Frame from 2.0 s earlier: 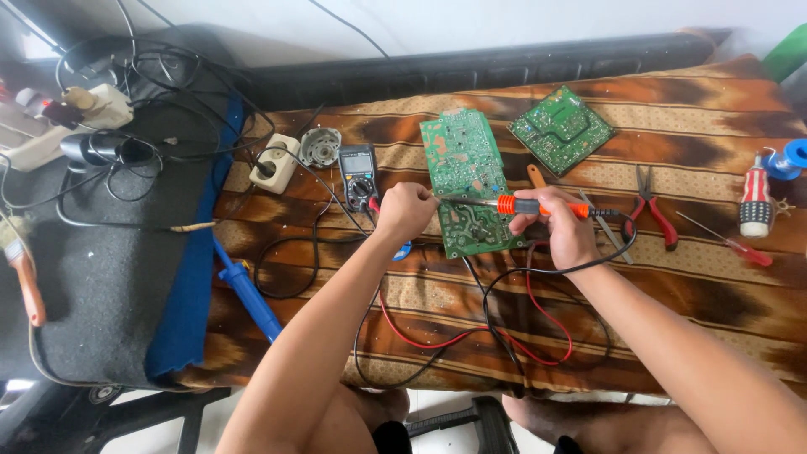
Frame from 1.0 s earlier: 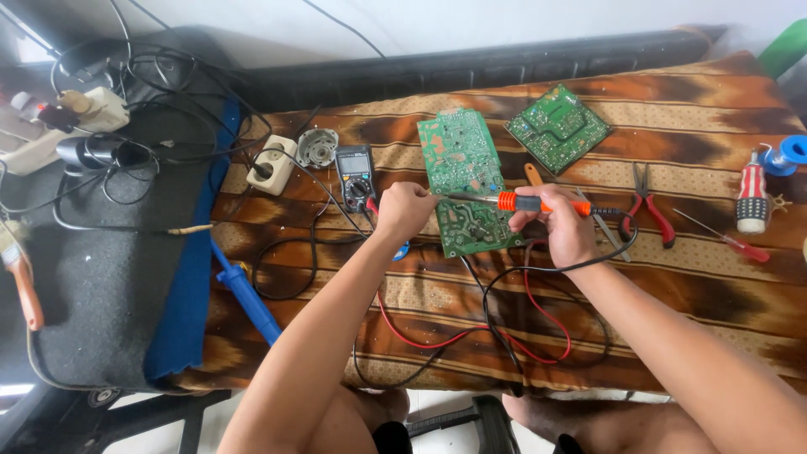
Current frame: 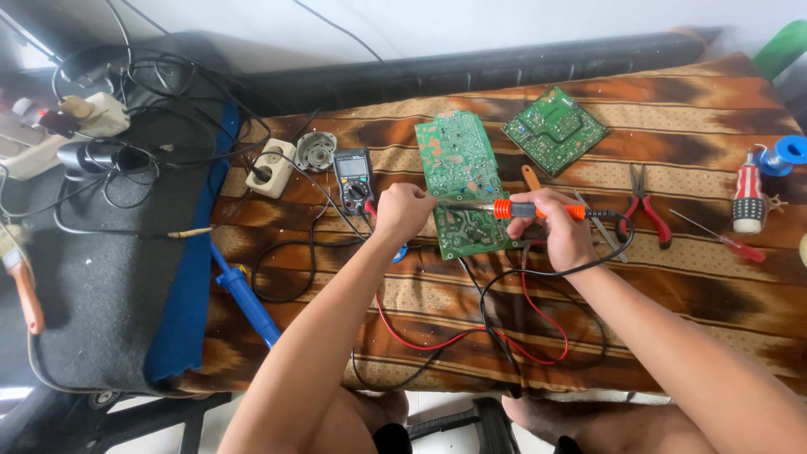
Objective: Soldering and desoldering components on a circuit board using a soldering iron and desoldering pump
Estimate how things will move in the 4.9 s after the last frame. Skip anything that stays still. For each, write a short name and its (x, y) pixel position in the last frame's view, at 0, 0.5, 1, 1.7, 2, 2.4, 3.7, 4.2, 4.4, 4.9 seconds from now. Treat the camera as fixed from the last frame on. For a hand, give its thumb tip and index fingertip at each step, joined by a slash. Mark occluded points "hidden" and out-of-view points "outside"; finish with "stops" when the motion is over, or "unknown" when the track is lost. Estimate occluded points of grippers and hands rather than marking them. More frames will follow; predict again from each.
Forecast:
orange and black soldering iron: (521, 209) (521, 209) (520, 209) (567, 192) (559, 173) (558, 183) (539, 180) (524, 181) (527, 183) (503, 191)
left hand: (429, 204)/(429, 208) (432, 203)/(429, 207) (430, 203)/(429, 208) (397, 192)/(392, 194) (331, 269)/(336, 264) (383, 391)/(372, 362) (362, 401)/(376, 386) (354, 380)/(368, 387) (396, 305)/(374, 265) (398, 262)/(388, 238)
right hand: (538, 198)/(511, 193) (537, 198)/(511, 193) (535, 199)/(510, 194) (592, 185)/(562, 180) (579, 173)/(560, 155) (574, 190)/(554, 167) (553, 181)/(536, 165) (538, 181)/(520, 167) (540, 180)/(520, 167) (509, 191)/(496, 180)

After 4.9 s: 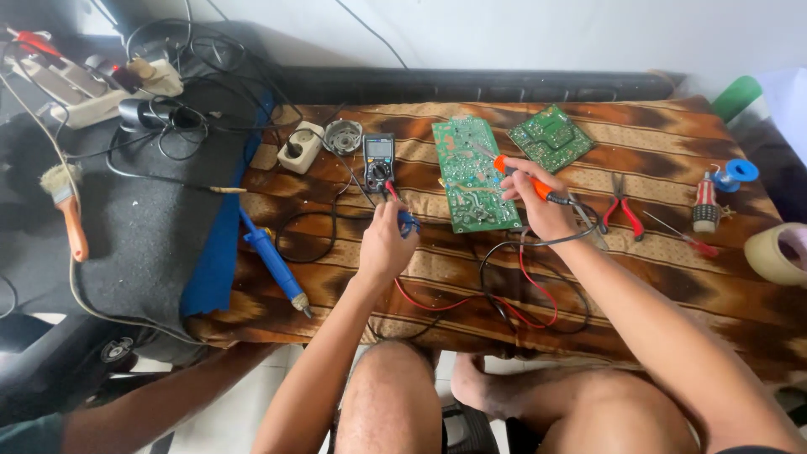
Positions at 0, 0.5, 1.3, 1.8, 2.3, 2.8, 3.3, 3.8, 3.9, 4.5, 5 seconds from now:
orange and black soldering iron: (512, 172) (524, 167) (535, 181) (534, 191) (531, 192) stops
blue solder wire spool: (406, 222) (408, 195) (427, 207) (423, 212) (425, 212) (431, 210) (430, 208) stops
left hand: (412, 234)/(405, 211) (403, 184)/(409, 182) (434, 189)/(433, 187) (427, 193)/(426, 190) (431, 193)/(426, 191) (440, 194)/(433, 195) (444, 193)/(439, 195) stops
right hand: (517, 171)/(506, 163) (538, 163)/(523, 156) (550, 177)/(534, 170) (553, 182)/(529, 179) (548, 181)/(525, 181) (551, 183)/(526, 183) (547, 184)/(525, 185) stops

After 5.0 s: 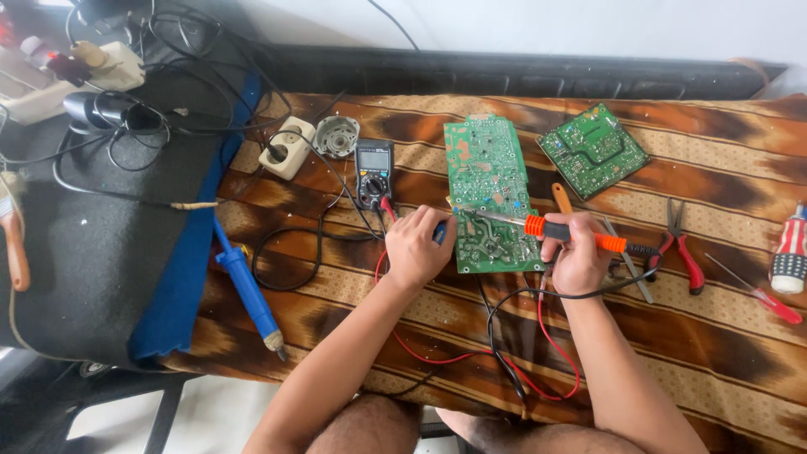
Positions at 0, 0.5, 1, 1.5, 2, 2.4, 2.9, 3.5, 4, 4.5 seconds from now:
orange and black soldering iron: (555, 231) (554, 232) (553, 232) (504, 241) (560, 236) (602, 232) (561, 232) (505, 250) (585, 239) (530, 255)
blue solder wire spool: (439, 232) (442, 230) (442, 229) (408, 250) stops
long green circuit board: (490, 195) (490, 195) (490, 195) (487, 197) (507, 185) (535, 178) (509, 188) (492, 205) stops
left hand: (453, 219)/(446, 221) (454, 216)/(448, 220) (455, 215)/(448, 217) (428, 264)/(402, 223) (386, 278)/(374, 260) (385, 276)/(377, 262) stops
right hand: (575, 223)/(549, 217) (572, 223)/(548, 218) (572, 223)/(548, 217) (493, 262)/(489, 232) (522, 259)/(557, 224) (561, 248)/(606, 222) (516, 260)/(562, 219) (474, 291)/(488, 244) (594, 250)/(581, 223) (510, 271)/(517, 243)

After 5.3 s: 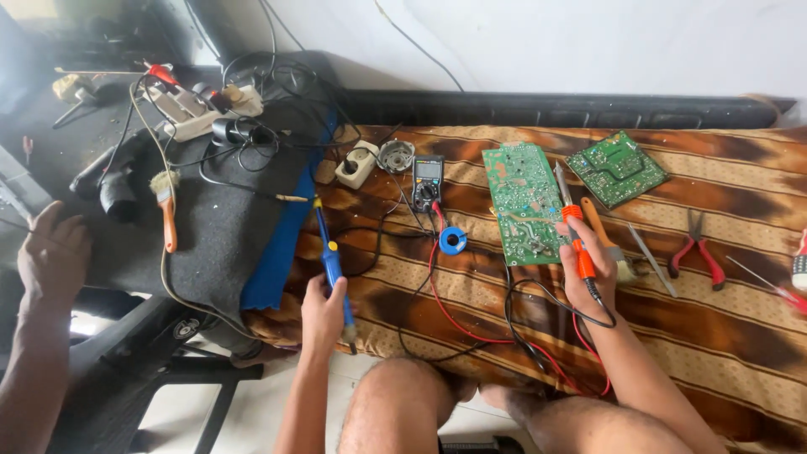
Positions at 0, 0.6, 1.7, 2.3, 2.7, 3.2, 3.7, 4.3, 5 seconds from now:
orange and black soldering iron: (575, 231) (550, 187) (575, 209) (599, 232) (589, 234) (563, 230) (548, 197) (590, 201) (589, 214)
long green circuit board: (526, 203) (526, 203) (526, 203) (526, 203) (526, 203) (521, 196) (527, 187) stops
blue and yellow desoldering pump: (334, 270) (424, 262) (465, 194) (439, 142) (442, 139) (425, 145) (420, 149) (434, 137) (457, 113)
left hand: (344, 279)/(330, 277) (419, 298)/(412, 279) (488, 216)/(479, 206) (440, 125)/(437, 129) (436, 129)/(444, 126) (415, 138)/(427, 136) (409, 143)/(421, 138) (422, 138)/(435, 126) (447, 112)/(459, 102)
right hand: (567, 246)/(570, 221) (558, 193)/(541, 175) (594, 208)/(579, 194) (618, 220)/(603, 221) (606, 223)/(588, 227) (539, 257)/(552, 228) (553, 245)/(538, 191) (606, 201)/(594, 192) (602, 206)/(586, 209)

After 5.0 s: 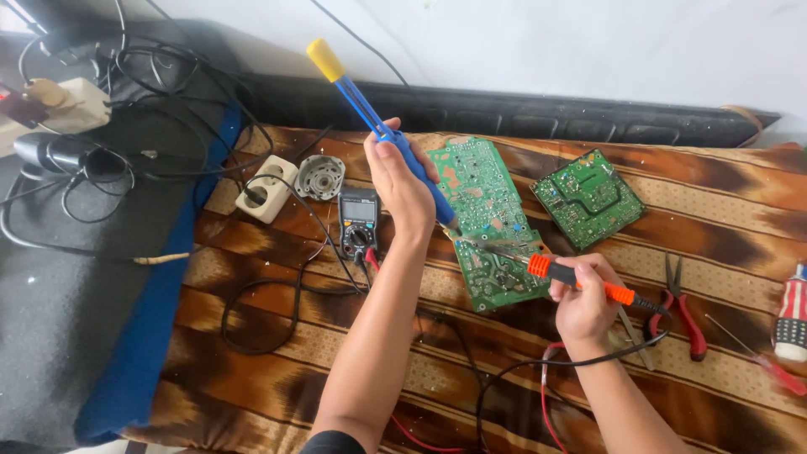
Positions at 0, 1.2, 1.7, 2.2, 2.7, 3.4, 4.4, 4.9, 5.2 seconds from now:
orange and black soldering iron: (561, 272) (563, 275) (560, 276) (586, 276) (586, 259) (528, 305) (579, 255) (570, 258) (570, 260)
blue and yellow desoldering pump: (392, 144) (398, 150) (403, 150) (389, 147) (466, 339) (495, 363) (368, 215) (373, 216) (375, 217)
left hand: (376, 144)/(395, 123) (385, 151)/(402, 131) (391, 151)/(407, 134) (378, 146)/(393, 134) (465, 352)/(465, 327) (503, 349)/(505, 344) (353, 239)/(359, 188) (362, 238)/(368, 189) (363, 239)/(369, 190)
right hand: (578, 266)/(557, 263) (582, 266)/(559, 265) (577, 267)/(556, 265) (614, 268)/(584, 264) (625, 260)/(585, 244) (559, 317)/(517, 300) (594, 243)/(569, 244) (584, 246)/(562, 245) (583, 248)/(560, 246)

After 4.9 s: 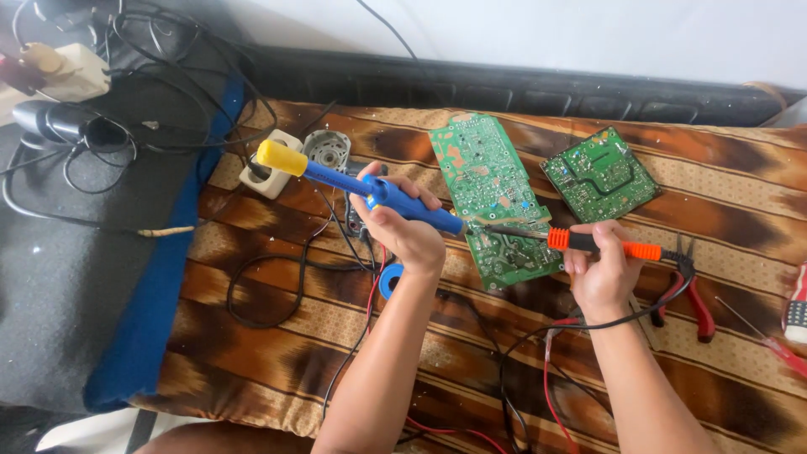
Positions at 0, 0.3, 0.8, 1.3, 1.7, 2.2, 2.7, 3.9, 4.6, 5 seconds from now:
orange and black soldering iron: (581, 242) (581, 244) (580, 244) (582, 244) (582, 244) (582, 243) (581, 245) (607, 245) (589, 232) (573, 244)
blue and yellow desoldering pump: (382, 195) (384, 196) (383, 195) (383, 195) (384, 195) (388, 179) (399, 164) (372, 170) (295, 329) (269, 329)
left hand: (370, 218)/(376, 168) (372, 218)/(377, 168) (373, 217)/(379, 168) (372, 218)/(377, 169) (372, 217)/(378, 168) (379, 201)/(383, 151) (393, 181)/(397, 138) (353, 185)/(369, 147) (301, 316)/(292, 301) (280, 339)/(253, 316)
right hand: (596, 230)/(573, 228) (595, 232)/(571, 229) (594, 232)/(571, 231) (595, 233)/(572, 232) (597, 233)/(573, 232) (595, 232)/(572, 230) (596, 231)/(572, 230) (631, 236)/(605, 244) (592, 235)/(588, 219) (564, 240)/(570, 224)

